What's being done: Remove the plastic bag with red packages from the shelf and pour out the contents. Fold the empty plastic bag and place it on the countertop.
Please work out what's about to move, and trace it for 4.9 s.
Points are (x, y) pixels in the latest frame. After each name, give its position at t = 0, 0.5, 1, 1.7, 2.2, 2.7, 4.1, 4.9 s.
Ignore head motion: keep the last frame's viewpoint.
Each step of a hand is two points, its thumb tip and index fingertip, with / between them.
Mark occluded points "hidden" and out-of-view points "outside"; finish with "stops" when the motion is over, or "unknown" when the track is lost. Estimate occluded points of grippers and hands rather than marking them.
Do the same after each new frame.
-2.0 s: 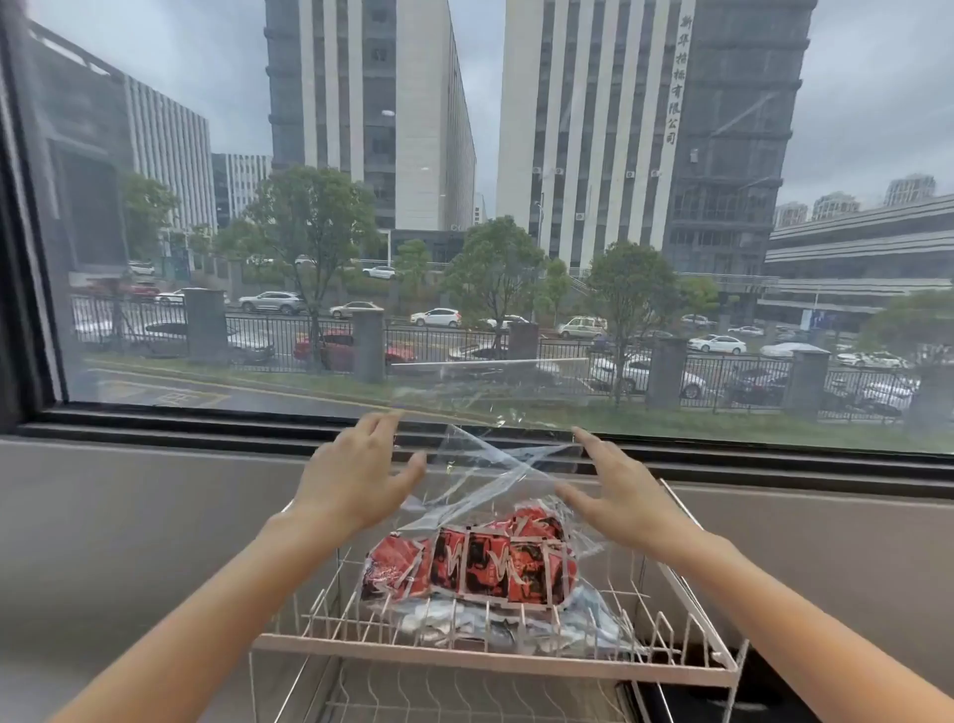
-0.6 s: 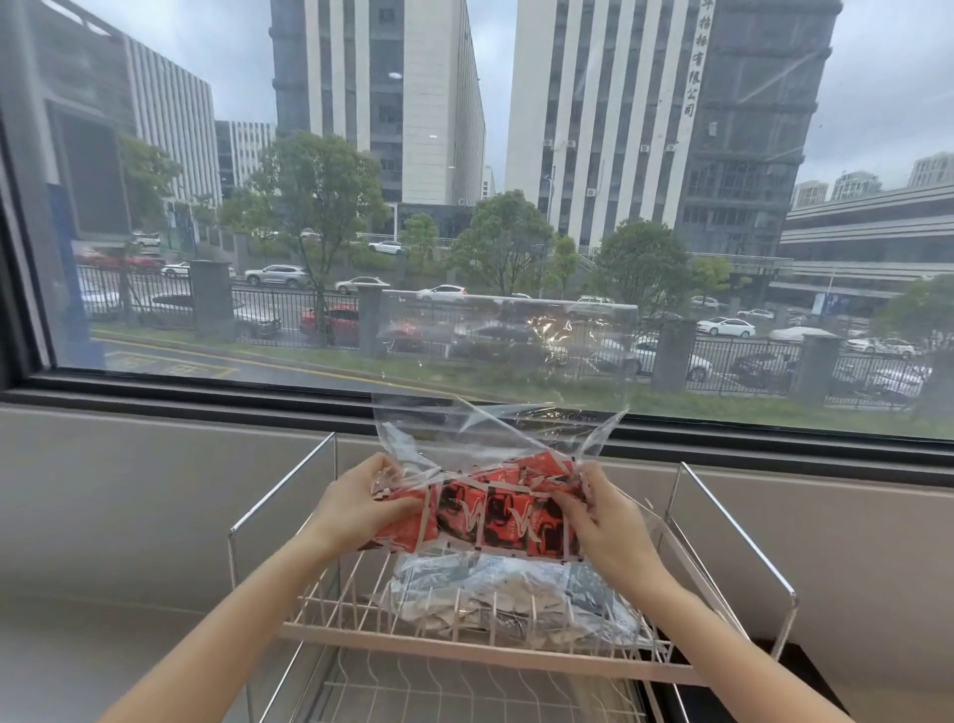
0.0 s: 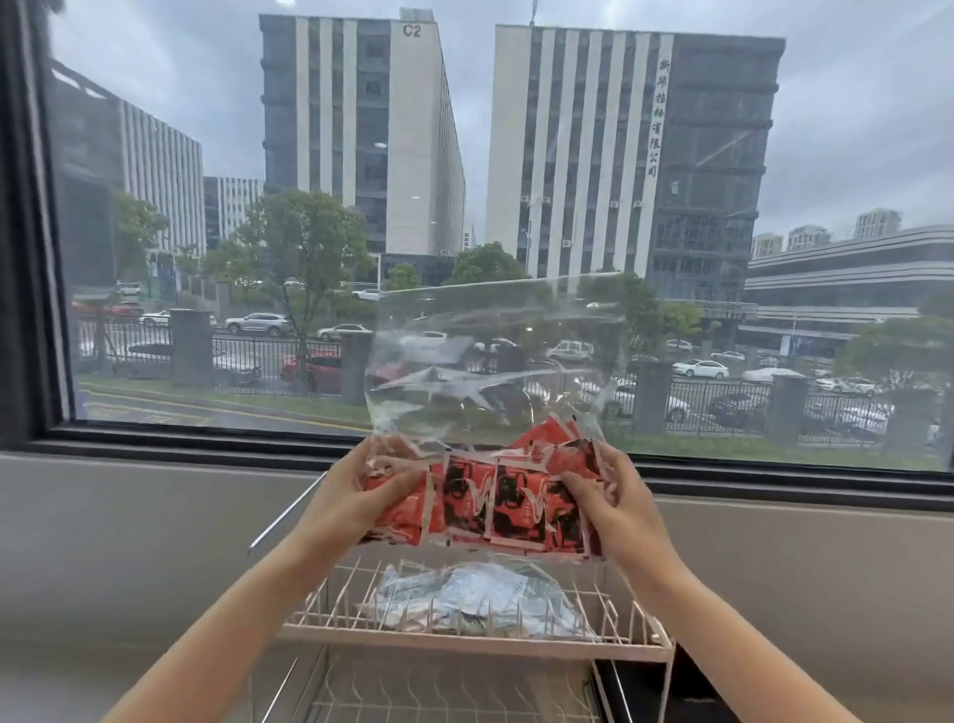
clear plastic bag for red packets: (495, 425) (543, 610) outside outside outside outside outside outside
bunch of red packets: (489, 499) outside outside outside outside outside stops
left hand: (424, 478)/(420, 454) (446, 701)/(435, 682) outside outside outside outside outside outside
right hand: (562, 470)/(575, 446) (634, 695)/(643, 665) outside outside outside outside outside outside

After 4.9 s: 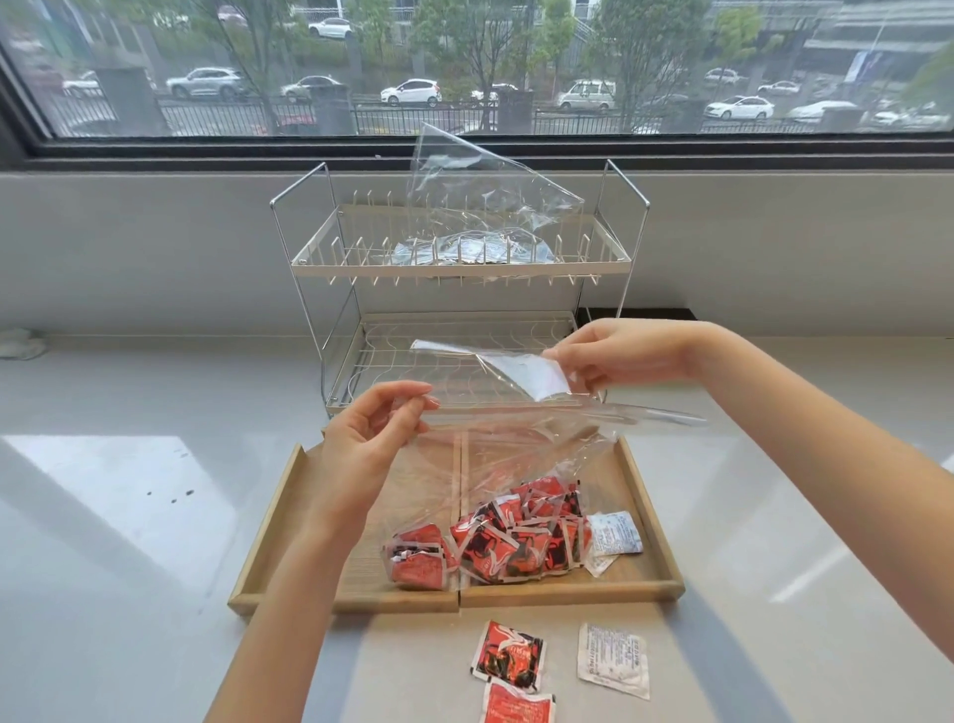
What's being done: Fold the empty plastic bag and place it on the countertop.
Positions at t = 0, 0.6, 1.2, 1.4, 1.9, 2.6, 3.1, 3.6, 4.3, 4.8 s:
clear plastic bag for red packets: (507, 465) (512, 448) (501, 436) (502, 428) (507, 441) (476, 442) (394, 471) (393, 475) (372, 465) (359, 433)
bunch of red packets: (495, 537) (495, 537) (495, 537) (495, 537) (494, 536) (473, 518) (395, 537) (399, 540) (375, 479) (358, 483)
left hand: (423, 401)/(434, 391) (414, 393)/(424, 384) (393, 374)/(400, 364) (393, 372)/(399, 361) (427, 474)/(391, 424) (409, 534)/(387, 486) (316, 567)/(292, 522) (325, 579)/(317, 516) (263, 462)/(264, 476) (243, 363)/(255, 381)
right hand: (539, 356)/(566, 388) (605, 336)/(616, 378) (655, 314)/(626, 300) (556, 455)/(579, 412) (549, 535)/(566, 466) (531, 514)/(544, 441) (457, 516)/(467, 464) (474, 550)/(450, 518) (470, 419)/(468, 425) (469, 352)/(452, 367)

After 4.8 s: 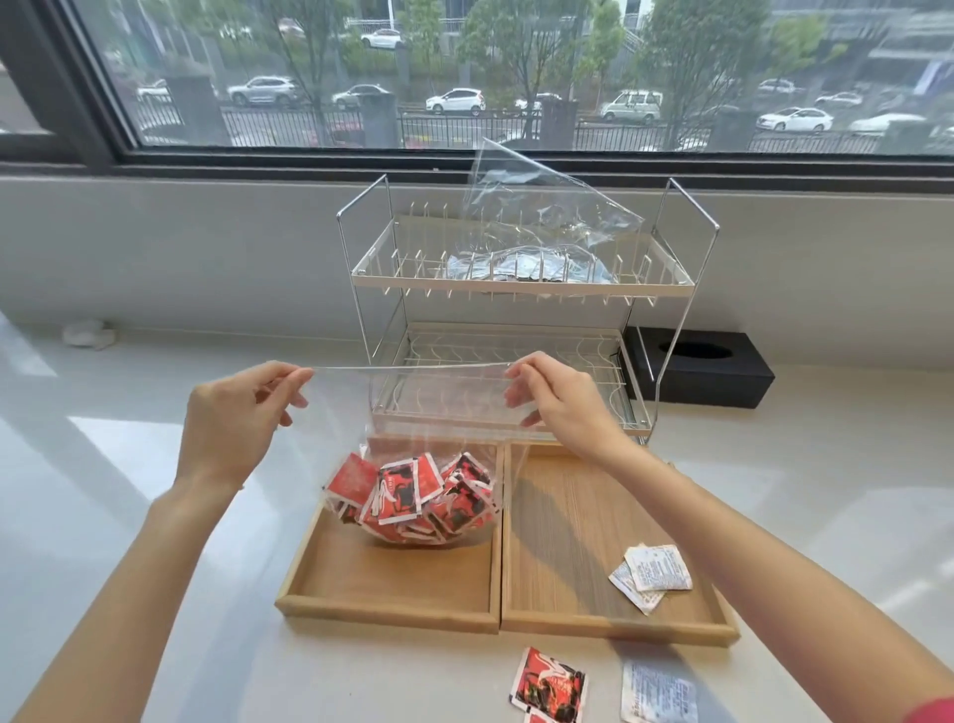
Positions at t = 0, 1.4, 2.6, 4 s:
clear plastic bag for red packets: (414, 447) (470, 319) (526, 333) (531, 515)
left hand: (310, 372)/(322, 391) (332, 234)/(336, 236) (395, 282)/(396, 269) (434, 573)/(443, 582)
right hand: (526, 371)/(507, 386) (600, 204)/(581, 215) (692, 245)/(672, 249) (643, 571)/(624, 584)

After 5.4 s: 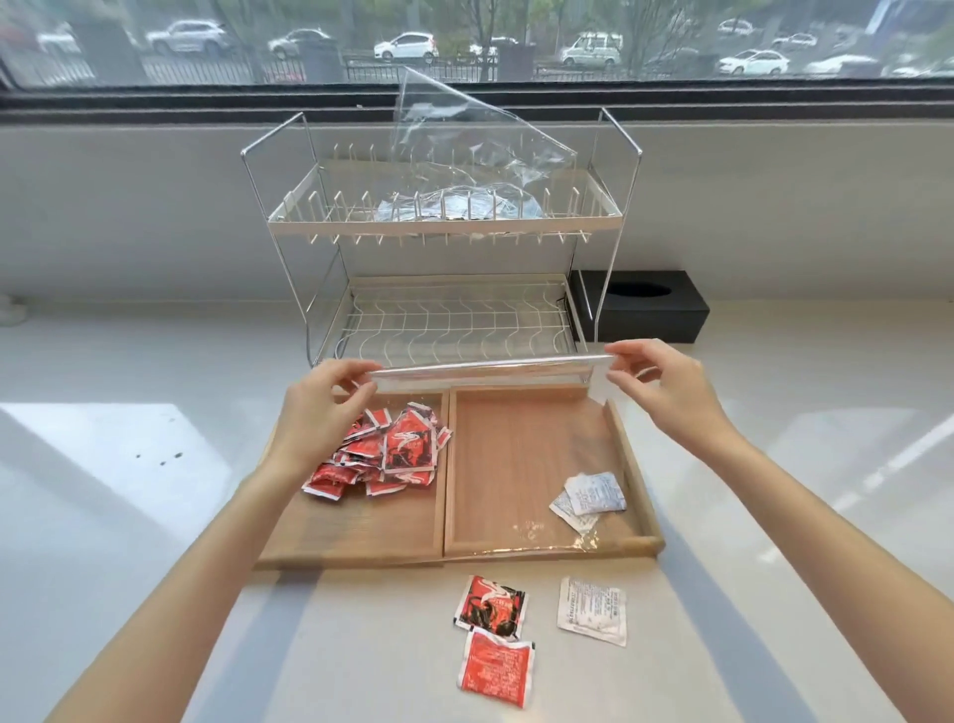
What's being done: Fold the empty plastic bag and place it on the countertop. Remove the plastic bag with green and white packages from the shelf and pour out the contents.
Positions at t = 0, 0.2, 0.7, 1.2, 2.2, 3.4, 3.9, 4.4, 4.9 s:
clear plastic bag for red packets: (499, 440) (521, 426) (678, 387) (736, 340) (701, 387) (670, 396) stops
clear plastic bag for green and white packets: (471, 157) (471, 157) (471, 157) (471, 157) (471, 157) (471, 157) (462, 170) (468, 175) (457, 112)
bunch of green and white packets: (459, 207) (459, 207) (459, 207) (459, 207) (459, 207) (459, 207) (458, 212) (456, 216) (457, 168)
left hand: (373, 382)/(382, 367) (402, 369)/(403, 366) (565, 340)/(574, 334) (653, 384)/(659, 370) (680, 424)/(660, 395) (430, 180)/(421, 152) (391, 173)/(365, 174) (406, 205)/(377, 206) (396, 160)/(387, 151)
right hand: (614, 370)/(606, 351) (656, 355)/(651, 354) (820, 325)/(814, 330) (868, 350)/(855, 345) (751, 427)/(741, 396) (547, 180)/(542, 142) (503, 169)/(521, 168) (501, 206)/(514, 212) (500, 158)/(513, 149)

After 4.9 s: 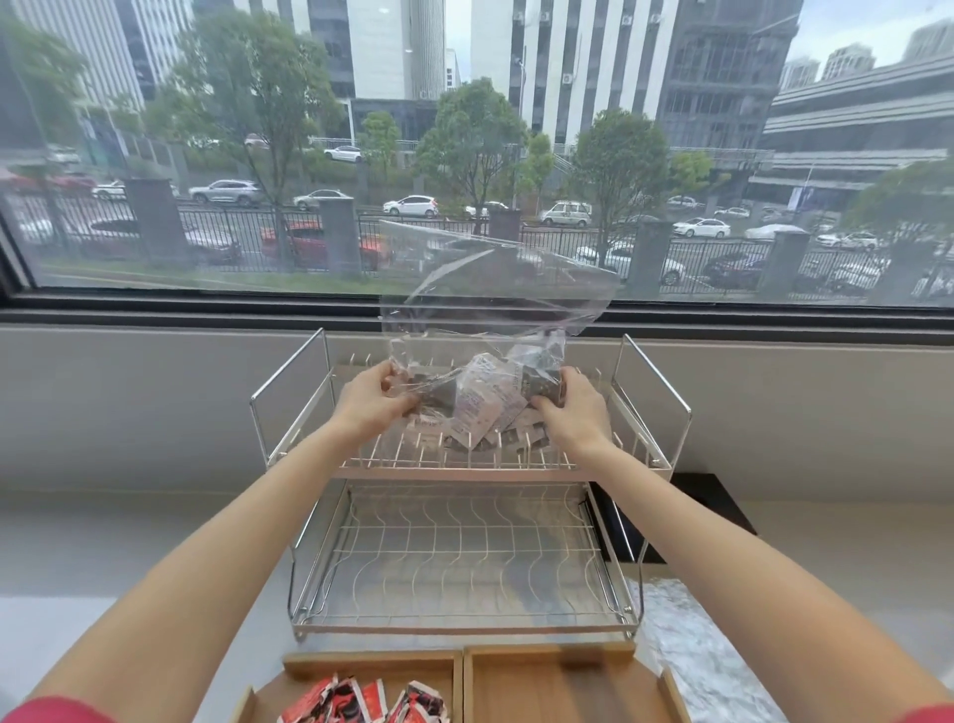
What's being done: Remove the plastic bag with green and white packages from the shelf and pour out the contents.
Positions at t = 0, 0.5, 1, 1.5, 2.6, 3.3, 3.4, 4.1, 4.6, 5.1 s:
clear plastic bag for green and white packets: (484, 340) (540, 341) (551, 628) outside outside outside outside outside outside outside
bunch of green and white packets: (484, 400) (530, 447) outside outside outside stops
left hand: (421, 394)/(411, 380) (442, 440)/(437, 410) outside/(459, 675) outside (435, 707)/(452, 701) outside outside outside outside outside
right hand: (532, 392)/(544, 379) (618, 441)/(619, 415) outside/(654, 692) outside/(654, 709) (783, 642)/(744, 645) outside outside (592, 705)/outside (647, 614)/(616, 639) (705, 618)/(703, 648)

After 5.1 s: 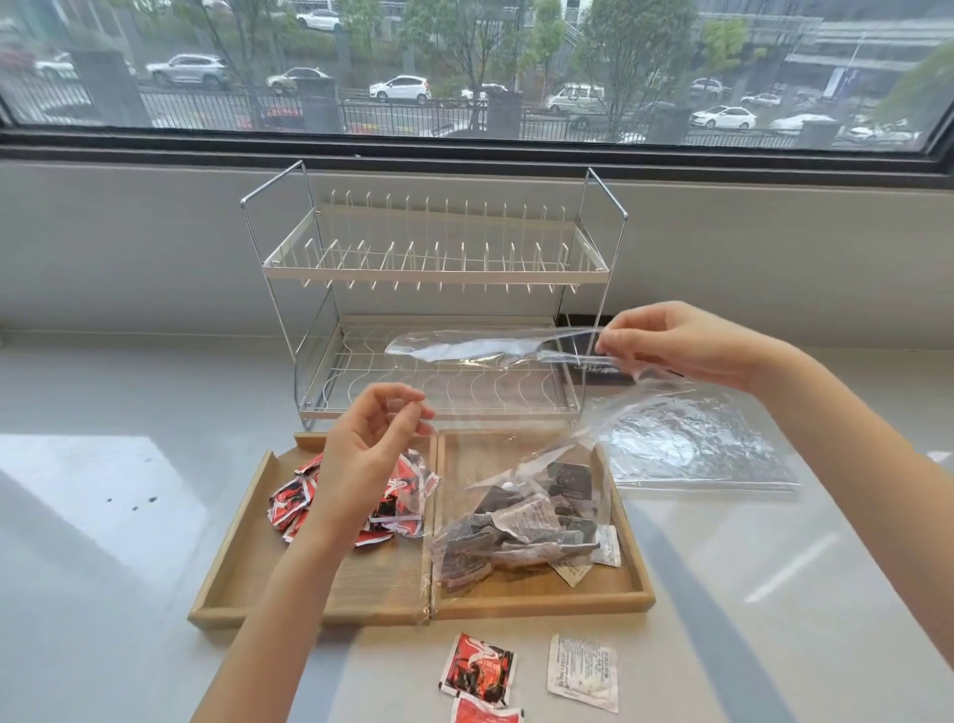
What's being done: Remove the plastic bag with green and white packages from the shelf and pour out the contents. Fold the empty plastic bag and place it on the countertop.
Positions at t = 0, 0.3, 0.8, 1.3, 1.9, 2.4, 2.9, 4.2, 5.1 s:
clear plastic bag for green and white packets: (514, 459) (512, 435) (502, 435) (498, 441) (495, 443) (505, 430) (530, 487) (546, 459) (523, 333)
bunch of green and white packets: (522, 526) (522, 526) (522, 526) (501, 516) (503, 523) (520, 514) (553, 546) (556, 496) (548, 524)
left hand: (420, 407)/(428, 400) (418, 401)/(424, 396) (414, 395)/(422, 389) (419, 461)/(403, 421) (455, 551)/(410, 503) (466, 505)/(468, 489) (481, 526)/(495, 534) (455, 422)/(461, 415) (388, 264)/(400, 243)
right hand: (599, 337)/(596, 356) (605, 269)/(599, 266) (597, 411)/(617, 385) (550, 517)/(561, 474) (537, 533)/(563, 476) (568, 499)/(573, 480) (601, 501)/(617, 522) (645, 407)/(638, 414) (690, 246)/(682, 237)

